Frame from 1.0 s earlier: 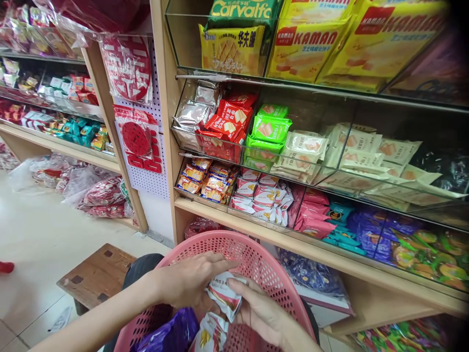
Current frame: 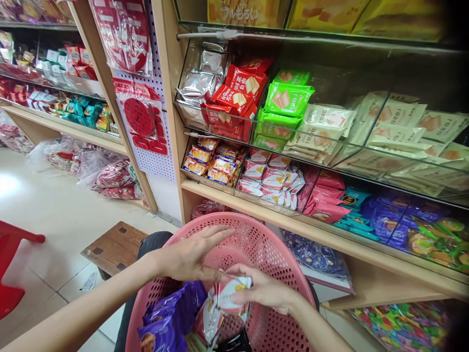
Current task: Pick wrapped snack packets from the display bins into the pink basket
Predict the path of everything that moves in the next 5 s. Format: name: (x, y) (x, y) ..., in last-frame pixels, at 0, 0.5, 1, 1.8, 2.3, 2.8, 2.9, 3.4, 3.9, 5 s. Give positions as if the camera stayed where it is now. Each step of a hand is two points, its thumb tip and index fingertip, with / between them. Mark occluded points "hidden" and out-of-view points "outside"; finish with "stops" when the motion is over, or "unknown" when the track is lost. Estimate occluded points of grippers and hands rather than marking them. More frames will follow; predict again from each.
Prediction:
pink plastic basket: (222, 290) (223, 292) (222, 291) (225, 271) (224, 254) (227, 234) (227, 232) (230, 226) (228, 222) (227, 223)
white and pink snack packets: (234, 294) (215, 328) (209, 319) (209, 299) hidden hidden hidden hidden hidden hidden
left hand: (225, 284)/(237, 232) (215, 260)/(224, 232) (213, 254)/(221, 232) (207, 249)/(214, 231) (216, 213)/(220, 211) (219, 212)/(221, 217) (218, 213)/(220, 219) (210, 218)/(204, 227) (209, 210)/(197, 219) (208, 210)/(198, 220)
right hand: (235, 303)/(225, 277) outside/(205, 321) (210, 332)/(203, 287) (210, 320)/(207, 297) unknown

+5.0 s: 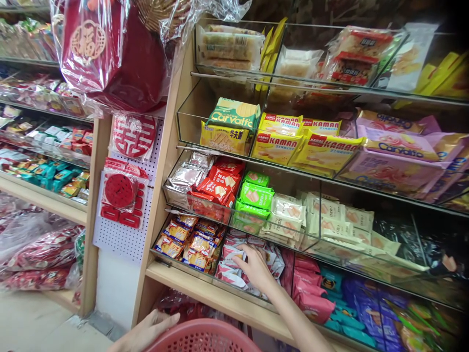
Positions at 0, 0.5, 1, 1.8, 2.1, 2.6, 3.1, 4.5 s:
pink plastic basket: (204, 338) (203, 337) (201, 345) outside outside outside stops
white and pink snack packets: hidden hidden hidden (239, 253) (244, 255) outside outside outside
left hand: (180, 316)/(162, 336) (181, 314)/(163, 335) (180, 314)/(165, 337) (180, 316)/(172, 341) (182, 316)/(175, 341) (184, 319)/(180, 339) stops
right hand: (236, 254)/(235, 251) (234, 257)/(234, 250) (231, 259)/(231, 242) (234, 260)/(237, 251) (242, 262)/(245, 251) outside outside unknown

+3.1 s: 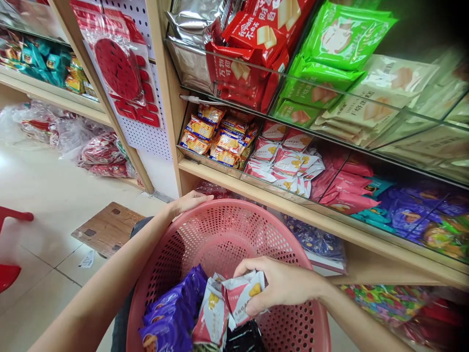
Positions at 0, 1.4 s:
white and pink snack packets: (243, 297) (216, 320)
right hand: (252, 323)/(237, 287) outside/(213, 281)

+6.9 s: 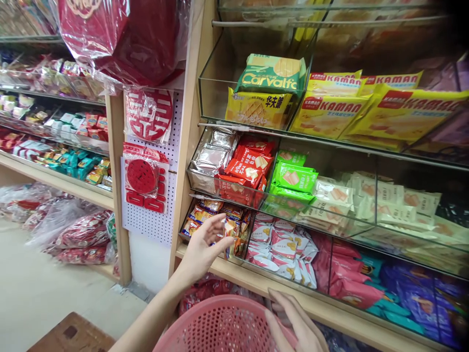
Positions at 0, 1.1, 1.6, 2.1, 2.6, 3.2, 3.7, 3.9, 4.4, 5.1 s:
orange and blue snack packet: (224, 230) (232, 289) (226, 288) (224, 281) (224, 279) (224, 277) (231, 285) (234, 280) (232, 280) (231, 276)
orange and blue snack packet: hidden (219, 240) (219, 240) (219, 240) (219, 240) (229, 271) (230, 282) (232, 279) (229, 280) (229, 275)
left hand: (233, 240)/(228, 218) (231, 286)/(234, 286) (223, 286)/(228, 284) (223, 277)/(227, 277) (223, 272)/(227, 275) (221, 252)/(234, 271) (227, 275)/(233, 279) (227, 273)/(236, 277) (226, 272)/(233, 277) (224, 267)/(233, 275)

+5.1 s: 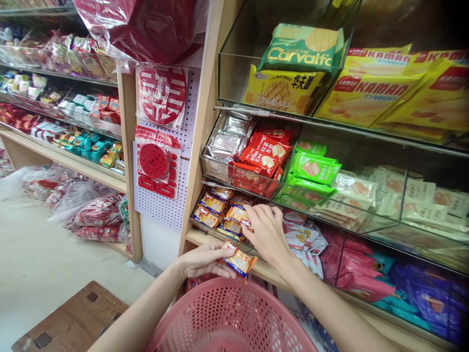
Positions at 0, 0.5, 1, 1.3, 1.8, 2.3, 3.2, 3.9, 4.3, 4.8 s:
pink plastic basket: (230, 321) (230, 321) (230, 321) (230, 321) (230, 321) (230, 321) (230, 321) outside outside outside
orange and blue snack packet: (240, 260) (240, 264) (241, 269) (242, 275) (246, 295) (248, 300) (253, 295) outside outside outside
orange and blue snack packet: (241, 259) (241, 264) (243, 269) (244, 275) (248, 295) (249, 299) (254, 296) outside outside outside
orange and blue snack packet: (240, 216) (256, 259) (255, 270) (253, 281) (249, 298) (248, 300) (253, 295) outside outside outside
left hand: (234, 252)/(242, 259) (239, 255)/(247, 260) (243, 259)/(249, 266) (246, 264)/(252, 270) (250, 277)/(258, 281) (252, 281)/(258, 287) (253, 281)/(263, 298) (255, 282)/(260, 295) (257, 289)/(259, 297) (257, 292)/(258, 300)
right hand: (246, 222)/(244, 209) (260, 272)/(263, 249) (252, 280)/(259, 256) (256, 311)/(258, 269) (256, 328)/(248, 283) (241, 321)/(246, 274) (249, 309)/(253, 278) outside outside outside

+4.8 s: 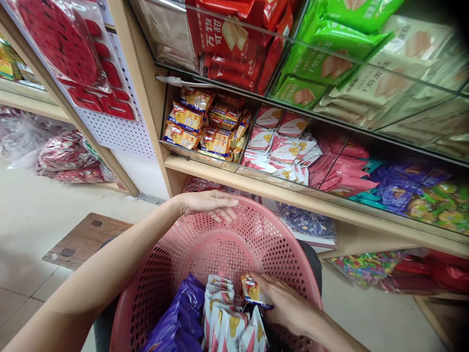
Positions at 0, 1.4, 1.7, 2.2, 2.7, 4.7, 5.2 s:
pink plastic basket: (218, 281) (218, 284) (218, 284) (218, 285) (217, 286) (225, 290) (225, 290)
white and pink snack packets: (239, 330) (239, 334) (238, 336) (236, 341) (221, 345) (229, 345) hidden
orange and blue snack packet: (256, 291) (269, 302) stops
left hand: (239, 202)/(241, 209) (239, 205)/(239, 210) (239, 206)/(238, 210) (240, 206)/(239, 210) (240, 207)/(239, 210) (250, 295)/(237, 308) (239, 260)/(228, 252)
right hand: (278, 317)/(252, 273) (263, 346)/(247, 309) (257, 338)/(247, 323) (242, 316)/(242, 328) (209, 321)/(210, 331) unknown

